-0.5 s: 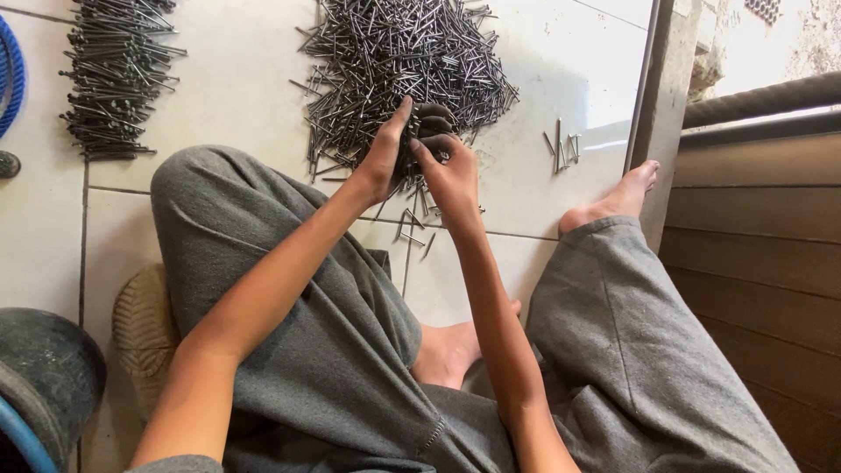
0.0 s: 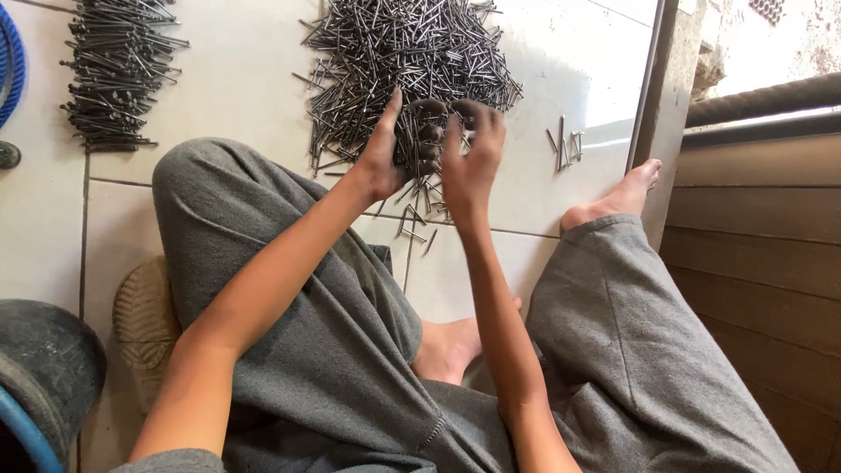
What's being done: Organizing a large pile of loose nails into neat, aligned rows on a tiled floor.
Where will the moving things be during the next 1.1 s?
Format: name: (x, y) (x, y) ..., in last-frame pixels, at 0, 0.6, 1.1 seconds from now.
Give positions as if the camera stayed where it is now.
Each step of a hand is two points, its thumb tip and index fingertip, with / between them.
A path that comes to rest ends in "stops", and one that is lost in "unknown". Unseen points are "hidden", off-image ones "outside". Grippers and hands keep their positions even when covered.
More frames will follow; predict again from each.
left hand: (391, 93)/(432, 114) (415, 96)/(452, 112) (405, 95)/(436, 127)
right hand: (457, 117)/(453, 107) (445, 127)/(451, 115) (430, 134)/(420, 113)

